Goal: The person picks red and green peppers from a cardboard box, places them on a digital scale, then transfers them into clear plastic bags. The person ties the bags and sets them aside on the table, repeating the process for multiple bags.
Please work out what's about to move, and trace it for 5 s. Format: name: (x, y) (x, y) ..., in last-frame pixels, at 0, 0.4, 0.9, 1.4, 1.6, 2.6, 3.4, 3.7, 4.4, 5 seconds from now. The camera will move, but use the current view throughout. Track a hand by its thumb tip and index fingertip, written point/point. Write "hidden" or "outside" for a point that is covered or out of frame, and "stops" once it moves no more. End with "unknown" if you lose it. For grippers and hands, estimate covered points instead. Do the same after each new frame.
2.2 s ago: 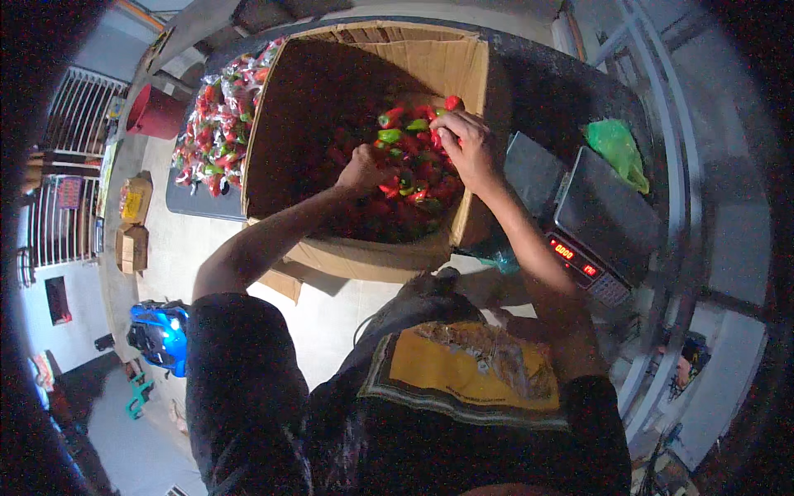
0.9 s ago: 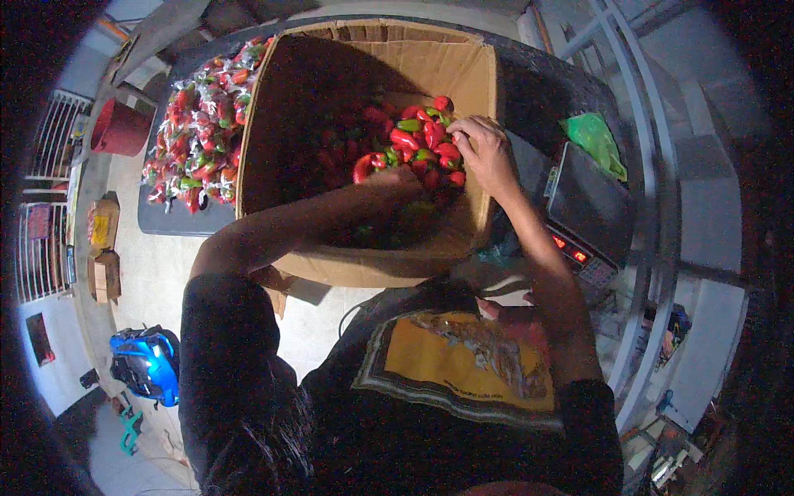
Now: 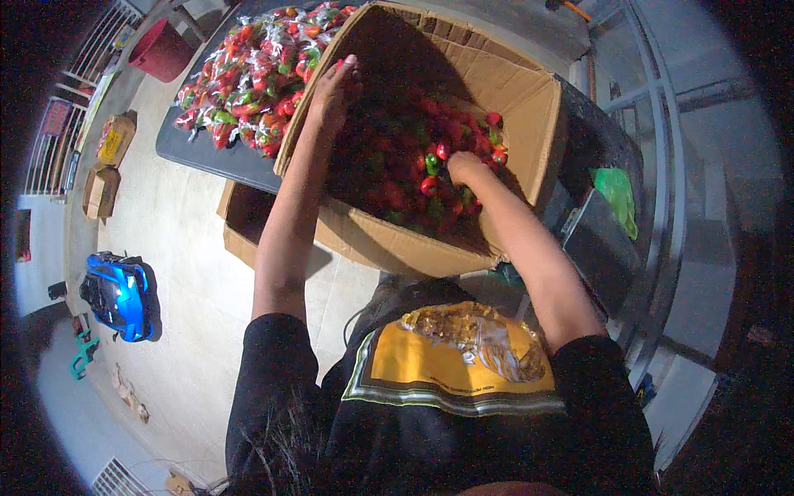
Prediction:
handful of red and green peppers: (350, 84) (378, 99) (345, 89) (349, 82) (351, 81) (371, 76) (344, 78) (338, 75) (339, 77) (348, 72)
plump orange-red pepper: hidden hidden hidden hidden hidden (387, 68) (347, 52) (340, 46) (341, 48) (350, 46)
left hand: (350, 56)/(359, 64) (381, 80)/(393, 74) (340, 68)/(346, 64) (351, 69)/(356, 64) (355, 68)/(359, 64) (371, 57)/(383, 54) (329, 51)/(346, 47) (319, 51)/(335, 43) (320, 51)/(336, 45) (333, 49)/(348, 45)
right hand: (453, 181)/(456, 170) (401, 105)/(410, 96) (382, 155)/(376, 146) (422, 153)/(419, 139) (419, 149)/(420, 134) (412, 52)/(422, 42) (386, 164)/(392, 151) (451, 105)/(460, 109) (388, 84)/(400, 85) (394, 97)/(400, 101)

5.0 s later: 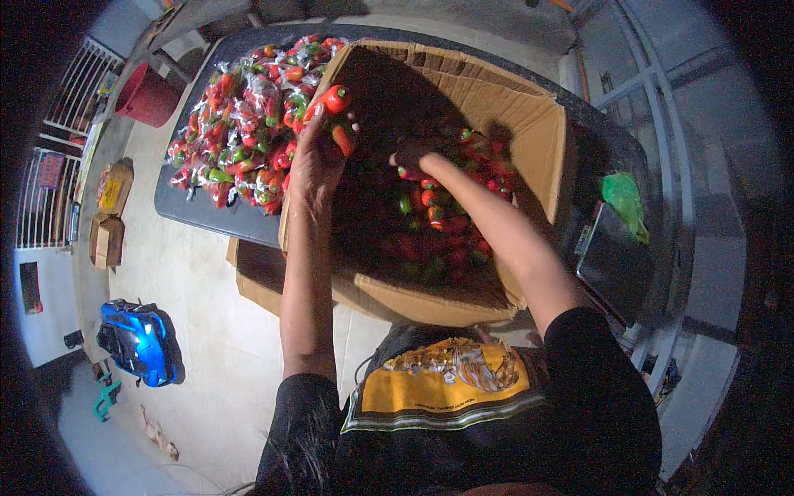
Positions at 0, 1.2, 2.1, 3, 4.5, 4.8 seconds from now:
handful of red and green peppers: (339, 129) (342, 131) (340, 132) (369, 127) (600, 255) (602, 259)
plump orange-red pepper: (335, 99) (339, 102) (340, 100) (387, 116) hidden (619, 277)
left hand: (318, 107)/(333, 97) (324, 106)/(339, 95) (321, 106)/(335, 90) (373, 112)/(382, 102) (606, 229)/(602, 219) (608, 249)/(609, 231)
right hand: (389, 135)/(396, 137) (408, 136)/(406, 123) (430, 124)/(431, 121) (451, 122)/(440, 114) (616, 267)/(619, 262) (625, 269)/(623, 265)

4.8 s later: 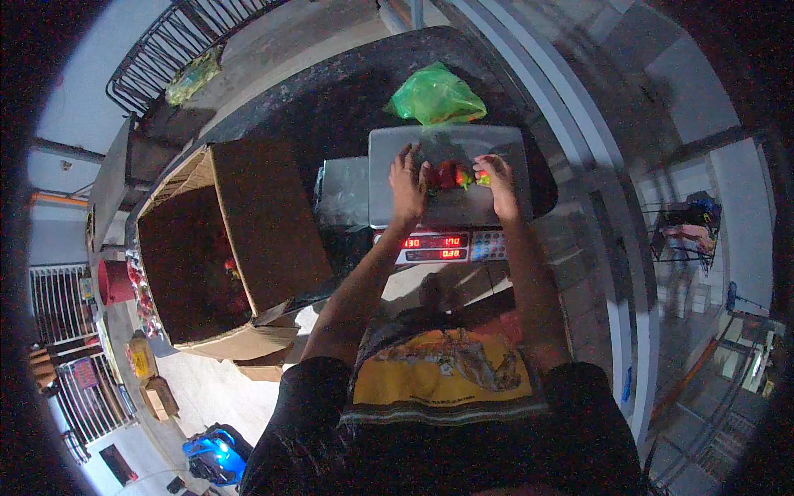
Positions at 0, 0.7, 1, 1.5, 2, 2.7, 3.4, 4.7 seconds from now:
plump orange-red pepper: (483, 177) (480, 155) (297, 152) (221, 243) (227, 242) (232, 258) (159, 238) (226, 234)
left hand: (427, 164)/(416, 146) (395, 188)/(392, 170) (280, 287)/(290, 273) (241, 224)/(245, 215) (232, 248)/(235, 238) (266, 200)/(264, 190) (155, 250)/(161, 234) (232, 238)/(226, 232)
right hand: (481, 163)/(479, 160) (486, 139)/(473, 137) (294, 139)/(286, 143) (213, 252)/(218, 246) (217, 250)/(224, 240) (229, 263)/(229, 254) (229, 268)/(222, 251) (445, 150)/(440, 139)

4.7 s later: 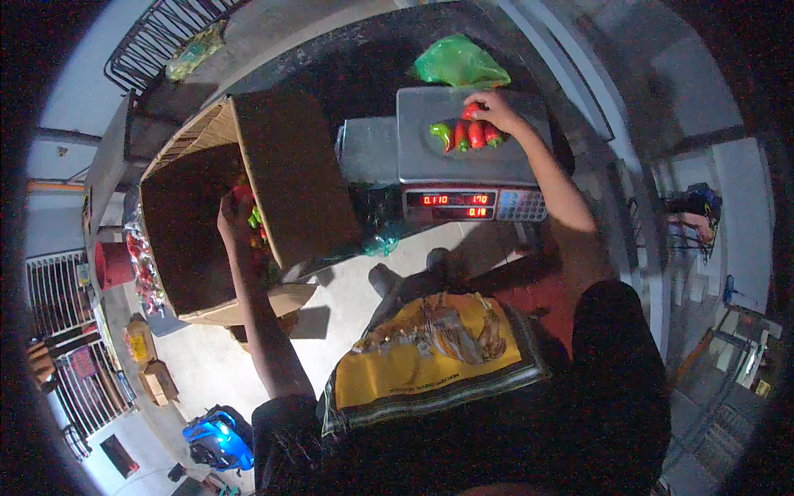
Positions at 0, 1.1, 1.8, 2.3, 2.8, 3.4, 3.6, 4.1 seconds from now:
short red pepper: (471, 112) (462, 112) (391, 93) hidden hidden hidden hidden hidden
tapered red pepper: hidden hidden hidden hidden hidden (206, 188) (215, 167) (221, 202)
left hand: (247, 197)/(240, 192) (244, 197)/(238, 190) (213, 217)/(215, 212) (164, 234)/(165, 229) (164, 244)/(166, 234) (278, 170)/(273, 160) (299, 186)/(293, 168) (199, 215)/(207, 209)
right hand: (469, 116)/(464, 105) (464, 121)/(458, 107) (392, 93)/(390, 85) (228, 222)/(223, 217) (267, 240)/(260, 231) (228, 170)/(218, 165) (232, 161)/(225, 149) (224, 189)/(224, 180)

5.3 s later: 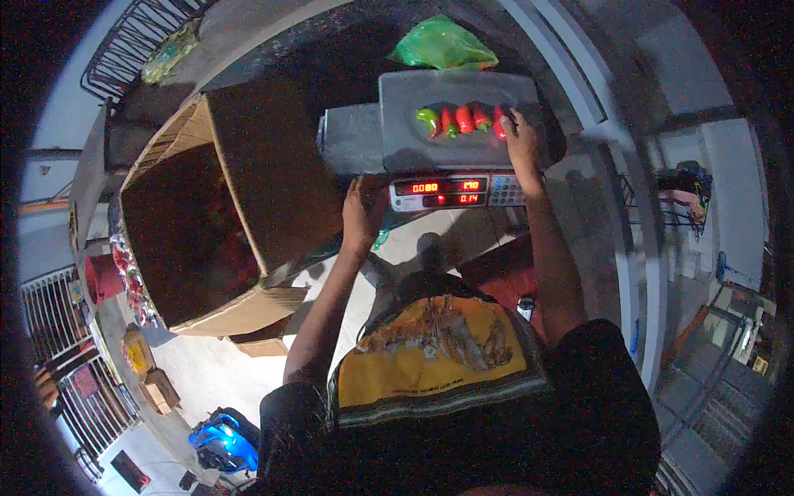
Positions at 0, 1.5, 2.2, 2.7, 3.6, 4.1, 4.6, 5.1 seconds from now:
clear plastic bag: hidden (349, 90) (147, 300) (162, 313) (158, 297) (173, 285) (241, 213) (371, 199)
small red pepper: hidden hidden hidden hidden (181, 168) (407, 33) (470, 93) (463, 95)
left hand: (383, 192)/(381, 180) (355, 101)/(347, 103) (137, 320)/(138, 314) (149, 316)/(153, 306) (147, 311)/(150, 303) (157, 312)/(151, 308) (218, 210)/(219, 196) (354, 186)/(356, 177)
right hand: (501, 117)/(512, 107) (514, 120)/(511, 114) (286, 103)/(281, 99) (244, 167)/(248, 156) (181, 160)/(183, 160) (380, 43)/(379, 24) (465, 93)/(467, 85) (454, 93)/(450, 76)

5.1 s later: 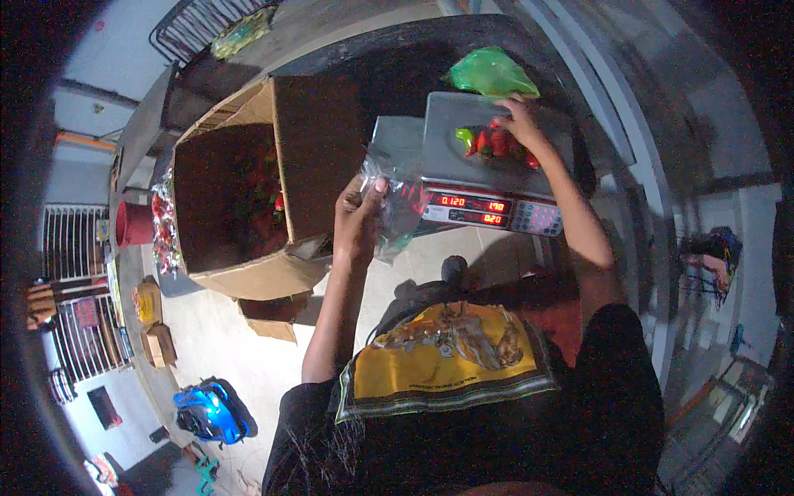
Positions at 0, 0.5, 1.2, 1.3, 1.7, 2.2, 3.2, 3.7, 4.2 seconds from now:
clear plastic bag: (395, 198) (405, 234) (510, 255) (501, 226) (406, 150) (353, 156) (311, 243) (340, 252) (324, 253)
left hand: (382, 183)/(386, 177) (359, 231)/(366, 232) (430, 272)/(440, 269) (413, 234)/(420, 234) (289, 162)/(314, 162) (260, 191)/(265, 180) (210, 239)/(222, 232) (240, 243)/(251, 237) (287, 236)/(288, 232)
right hand: (491, 119)/(489, 103) (442, 206)/(435, 207) (593, 214)/(585, 210) (592, 199)/(583, 199) (529, 111)/(525, 108) (496, 107)/(490, 96) (450, 232)/(449, 229) (469, 216)/(464, 221) (501, 226)/(523, 210)

